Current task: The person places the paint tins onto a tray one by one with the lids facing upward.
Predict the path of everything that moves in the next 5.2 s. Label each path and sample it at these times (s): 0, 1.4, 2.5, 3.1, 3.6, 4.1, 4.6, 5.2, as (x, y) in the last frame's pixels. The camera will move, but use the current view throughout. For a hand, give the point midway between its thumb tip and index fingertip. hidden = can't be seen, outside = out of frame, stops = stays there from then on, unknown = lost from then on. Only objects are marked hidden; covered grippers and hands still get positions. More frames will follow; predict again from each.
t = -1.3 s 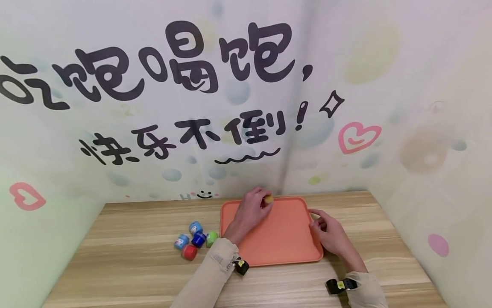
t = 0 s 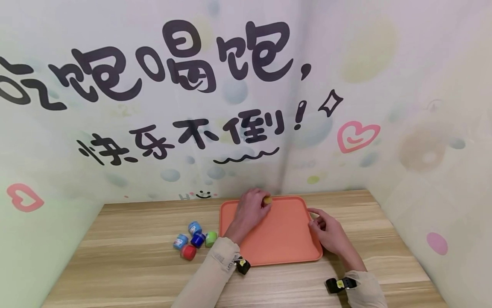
left hand: (269, 199) (251, 198) (226, 209) (212, 215) (203, 218) (198, 222) stops

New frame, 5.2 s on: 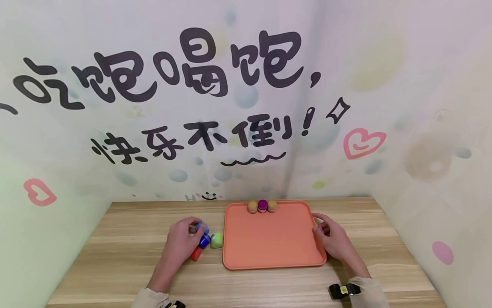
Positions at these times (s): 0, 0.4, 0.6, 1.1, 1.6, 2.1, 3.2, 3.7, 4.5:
light blue paint tin: (202, 228) (203, 227) (204, 227) (204, 226) (207, 224) (213, 223) (237, 220) (246, 219) (260, 219)
left hand: (204, 224) (206, 224) (206, 226) (207, 225) (210, 224) (216, 224) (240, 223) (248, 220) (261, 220)

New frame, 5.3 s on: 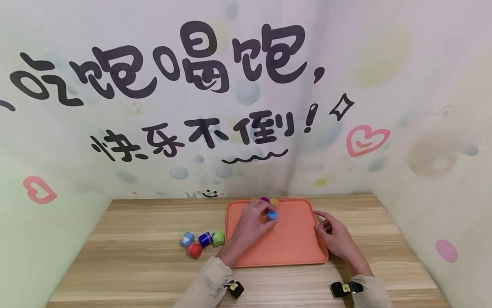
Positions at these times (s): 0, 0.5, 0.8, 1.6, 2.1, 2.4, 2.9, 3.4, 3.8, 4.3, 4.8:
light blue paint tin: (272, 216) (276, 212) (277, 209) (281, 204) stops
left hand: (275, 217) (279, 213) (280, 211) (283, 206) (285, 202) (286, 202) (287, 201) (286, 202) (286, 202) (287, 197) (282, 193)

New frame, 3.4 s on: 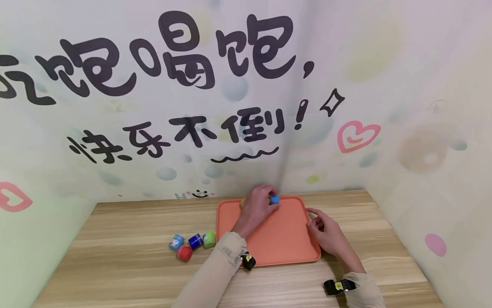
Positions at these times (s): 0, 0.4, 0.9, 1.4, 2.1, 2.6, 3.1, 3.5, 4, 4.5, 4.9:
left hand: (278, 200) (278, 201) (278, 195) (274, 192) (255, 199) (245, 204) (236, 210) (229, 213) (217, 220) (214, 228) (213, 238)

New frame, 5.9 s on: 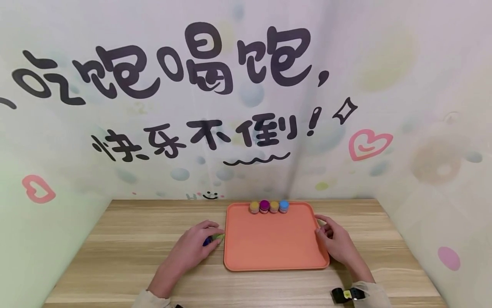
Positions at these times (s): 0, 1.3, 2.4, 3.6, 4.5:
light green paint tin: (219, 237) (219, 234) (227, 233) (242, 233) (251, 227)
left hand: (223, 237) (222, 234) (230, 234) (243, 235) (253, 228)

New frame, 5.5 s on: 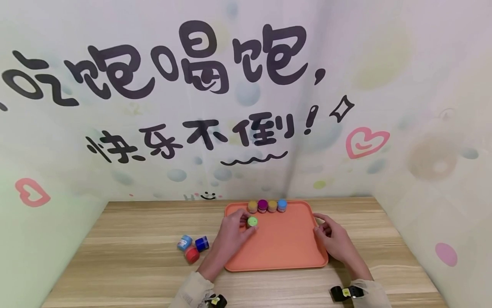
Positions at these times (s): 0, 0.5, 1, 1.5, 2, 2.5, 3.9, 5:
left hand: (253, 222) (253, 219) (253, 217) (251, 217) (252, 217) (252, 214) (229, 221) (210, 230)

